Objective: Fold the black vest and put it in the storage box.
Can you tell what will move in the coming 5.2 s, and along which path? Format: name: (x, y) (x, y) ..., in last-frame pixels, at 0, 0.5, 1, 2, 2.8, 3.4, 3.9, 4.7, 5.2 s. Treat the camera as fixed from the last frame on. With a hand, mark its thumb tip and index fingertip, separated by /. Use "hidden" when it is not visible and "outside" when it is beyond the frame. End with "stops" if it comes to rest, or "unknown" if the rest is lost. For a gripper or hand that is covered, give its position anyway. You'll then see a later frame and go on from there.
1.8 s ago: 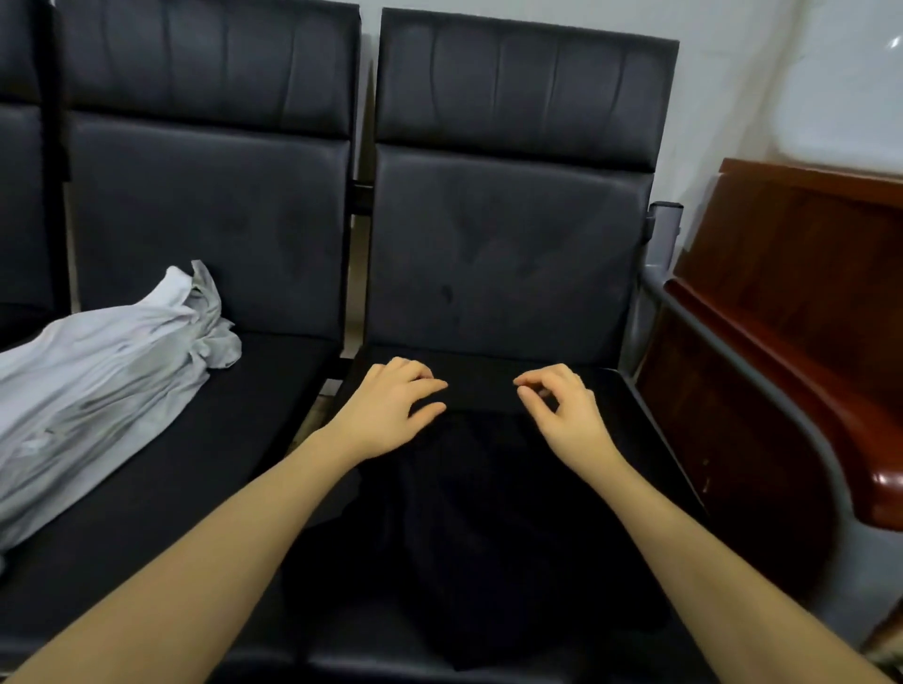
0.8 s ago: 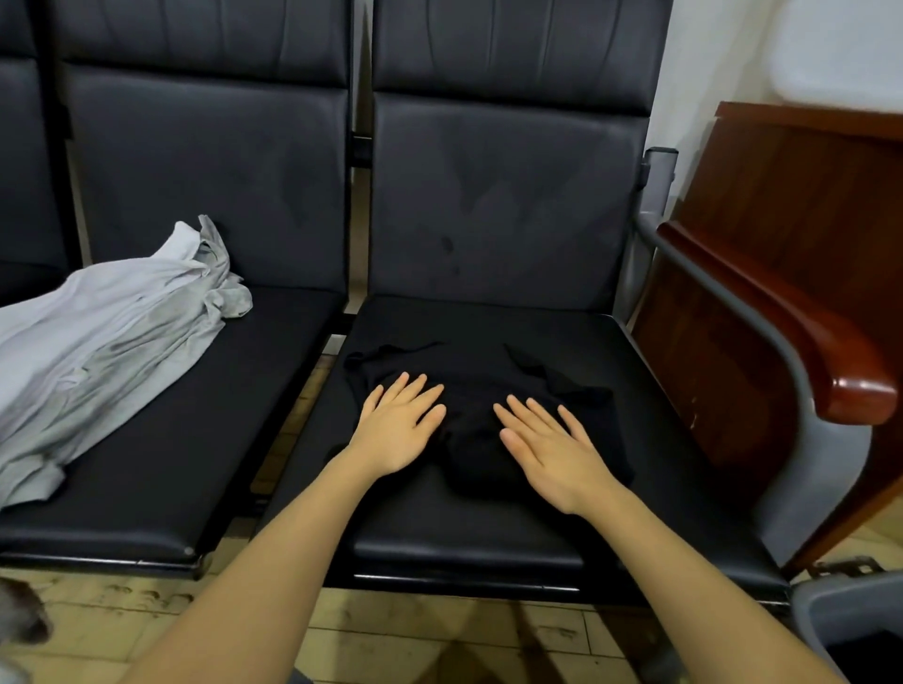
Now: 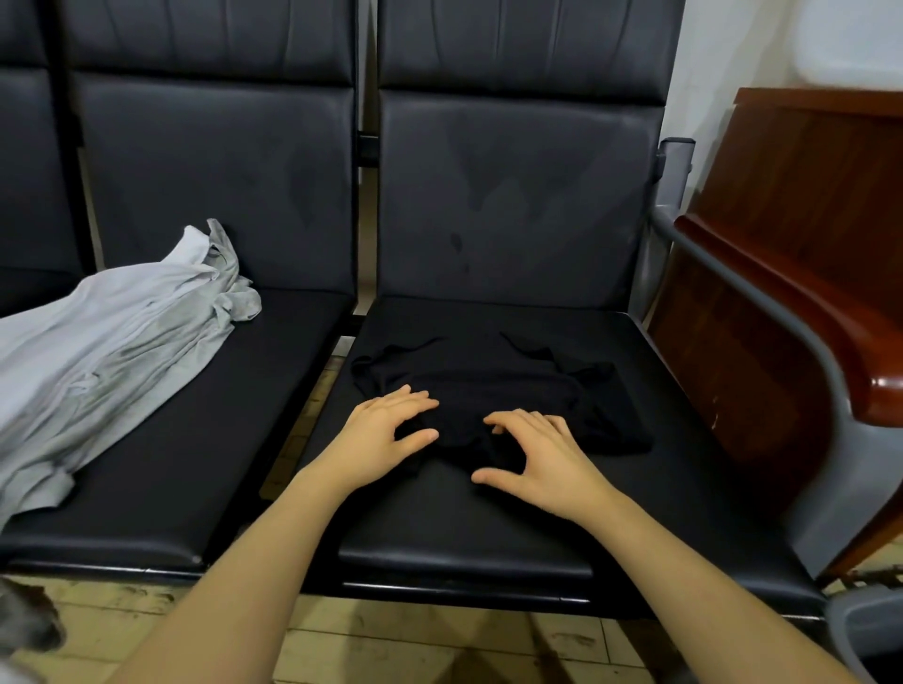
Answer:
black vest: (487, 406) (493, 421) (501, 461) (520, 471) (509, 481) (515, 475) (513, 469) (493, 463) (527, 493)
left hand: (435, 431)/(438, 393) (440, 415)/(442, 415) (456, 357)/(447, 364) (514, 385)/(519, 358) (552, 463)/(542, 422) (521, 387)/(522, 370) (516, 369)/(512, 349) (603, 473)/(616, 422) (585, 418)/(591, 411)
right hand: (473, 468)/(478, 418) (538, 391)/(525, 379) (567, 389)/(558, 380) (618, 385)/(609, 377) (561, 452)/(563, 421) (579, 394)/(562, 395) (559, 414)/(553, 406) (679, 406)/(663, 400) (642, 443)/(635, 423)

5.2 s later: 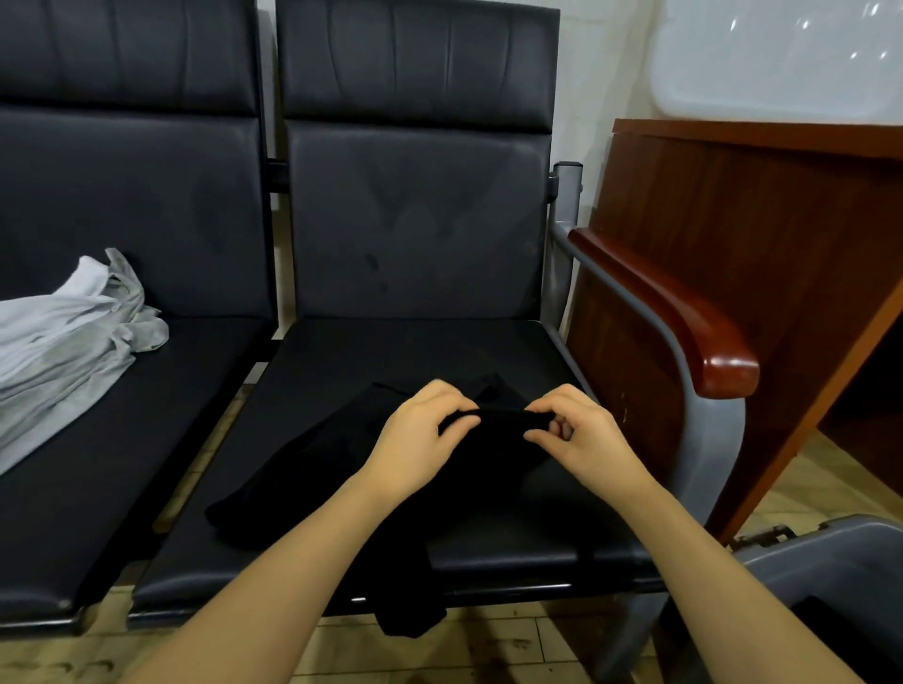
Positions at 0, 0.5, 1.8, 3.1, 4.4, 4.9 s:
black vest: (423, 494) (422, 486) (396, 480) (386, 508) (384, 519) (385, 419)
left hand: (473, 415)/(480, 409) (475, 390)/(483, 381) (318, 490)/(322, 467) (257, 561)/(252, 546) (232, 379)/(249, 355) (211, 109)/(233, 105)
right hand: (529, 434)/(520, 416) (529, 396)/(512, 375) (438, 385)/(440, 396) (409, 453)/(417, 459) (462, 380)/(451, 358) (538, 141)/(522, 143)

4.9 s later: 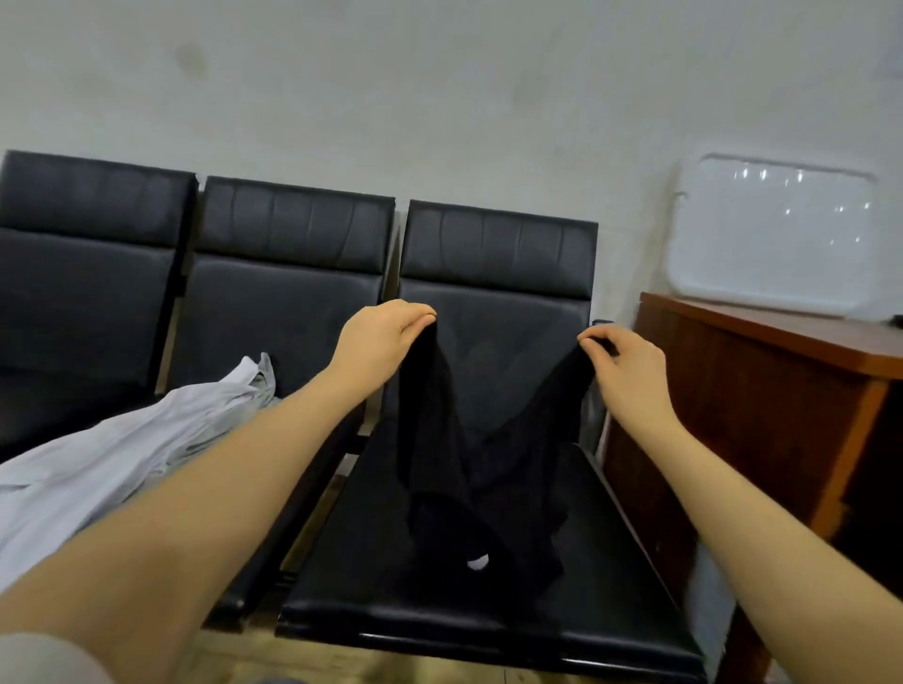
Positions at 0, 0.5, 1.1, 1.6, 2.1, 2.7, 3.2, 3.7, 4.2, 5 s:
black vest: (487, 487) (492, 455) (481, 488) (482, 496) (486, 475) (503, 470) (533, 493) (488, 604) (482, 635) (487, 631)
left hand: (427, 314)/(431, 309) (432, 232)/(438, 224) (426, 364)/(416, 351) (419, 367)/(404, 361) (383, 370)/(377, 360) (415, 271)/(408, 269) (410, 274)/(403, 274) (390, 471)/(382, 471) (367, 517)/(374, 497) (396, 499)/(391, 503)
right hand: (585, 339)/(576, 337) (630, 256)/(617, 260) (589, 361)/(593, 371) (586, 419)/(596, 419) (627, 366)/(625, 373) (670, 281)/(661, 282) (694, 283)/(687, 287) (579, 486)/(583, 480) (563, 530)/(571, 515) (586, 521)/(578, 516)

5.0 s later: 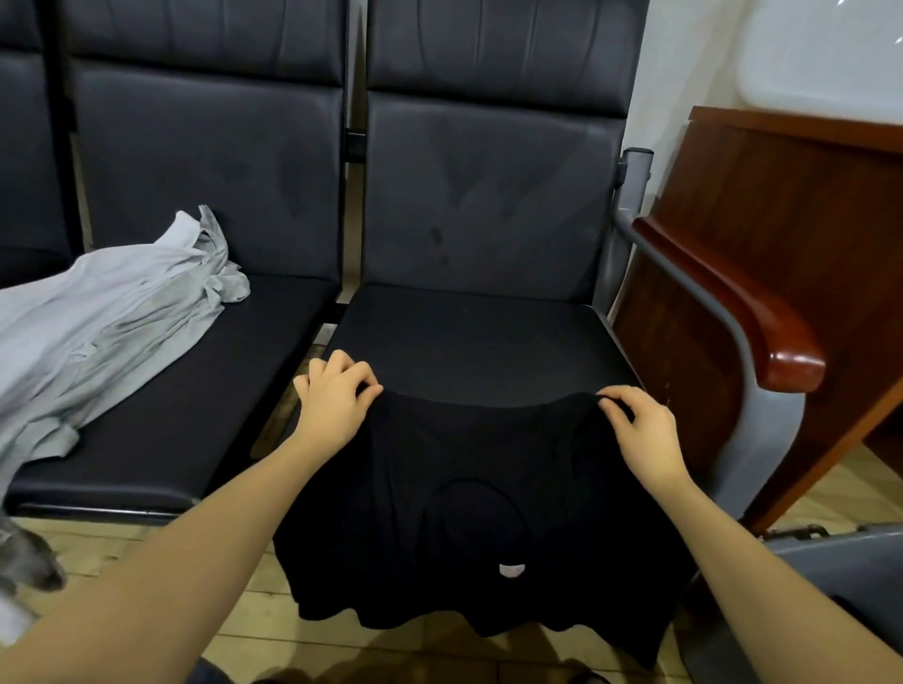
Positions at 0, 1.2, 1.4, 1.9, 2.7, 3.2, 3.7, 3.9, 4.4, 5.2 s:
black vest: (487, 515) (478, 432) (480, 407) (487, 368) (487, 416) (493, 431) (485, 432) (485, 432) (485, 432) (440, 415)
left hand: (377, 381)/(372, 385) (407, 320)/(396, 320) (406, 305)/(396, 307) (408, 249)/(402, 250) (366, 333)/(356, 349) (407, 410)/(386, 429) (471, 477)/(448, 411) (460, 441)/(446, 410) (422, 392)/(426, 363) (336, 381)/(342, 350)
right hand: (605, 399)/(596, 393) (555, 323)/(554, 323) (557, 301)/(557, 301) (576, 259)/(575, 258) (612, 371)/(609, 377) (584, 423)/(584, 406) (565, 451)/(569, 418) (559, 442)/(565, 416) (476, 400)/(479, 372) (442, 395)/(440, 367)

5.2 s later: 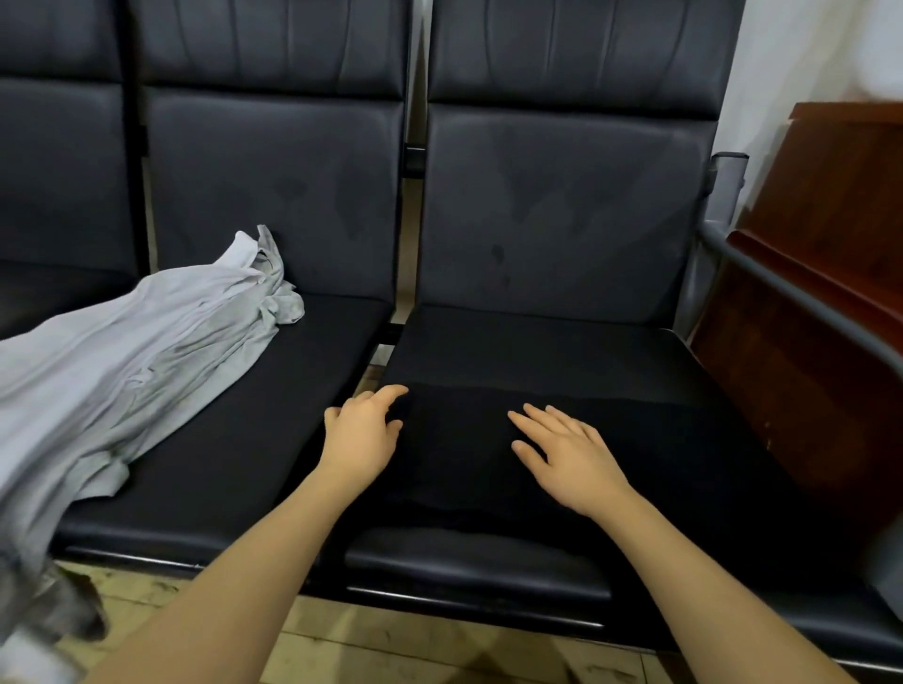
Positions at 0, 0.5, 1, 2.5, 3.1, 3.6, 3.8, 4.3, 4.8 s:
black vest: (529, 472) (540, 482) (649, 492) (591, 452) (581, 455) (621, 465) (619, 465) (607, 463) (612, 465)
left hand: (396, 416)/(402, 381) (445, 367)/(449, 320) (630, 391)/(643, 347) (559, 408)/(556, 383) (560, 463)/(547, 413) (629, 498)/(635, 471) (624, 501)/(636, 480) (595, 501)/(607, 466) (654, 512)/(655, 476)
right hand: (515, 437)/(510, 403) (510, 421)/(501, 402) (658, 459)/(657, 433) (614, 395)/(604, 388) (580, 432)/(580, 427) (682, 438)/(680, 448) (661, 454)/(656, 449) (664, 498)/(651, 457) (706, 519)/(693, 501)

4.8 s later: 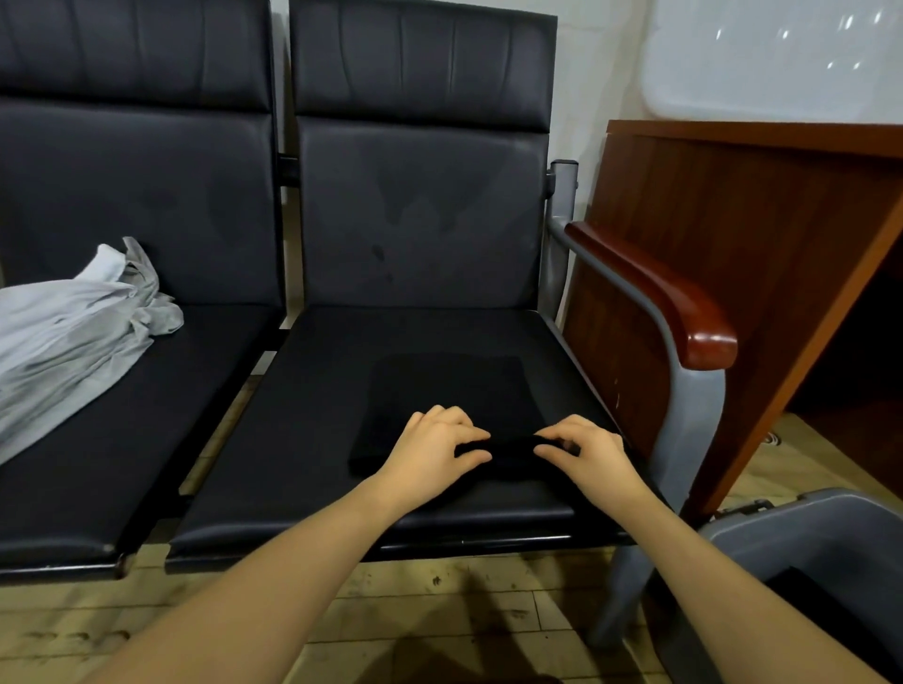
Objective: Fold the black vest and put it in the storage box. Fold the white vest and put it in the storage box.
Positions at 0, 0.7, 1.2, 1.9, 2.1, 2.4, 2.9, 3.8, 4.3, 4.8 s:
black vest: (459, 416) (461, 421) (470, 420) (466, 403) (494, 394) (593, 396) outside outside outside outside
left hand: (490, 447)/(495, 421) (477, 466)/(486, 456) (421, 379)/(413, 352) (422, 357)/(424, 330) (447, 340)/(450, 307) (544, 342)/(548, 302) (892, 464)/outside outside outside (689, 387)/(685, 350)
right hand: (533, 448)/(524, 436) (552, 471)/(539, 459) (539, 390)/(538, 377) (514, 369)/(503, 342) (553, 364)/(544, 333) (667, 364)/(653, 328) outside outside outside (764, 420)/(759, 402)

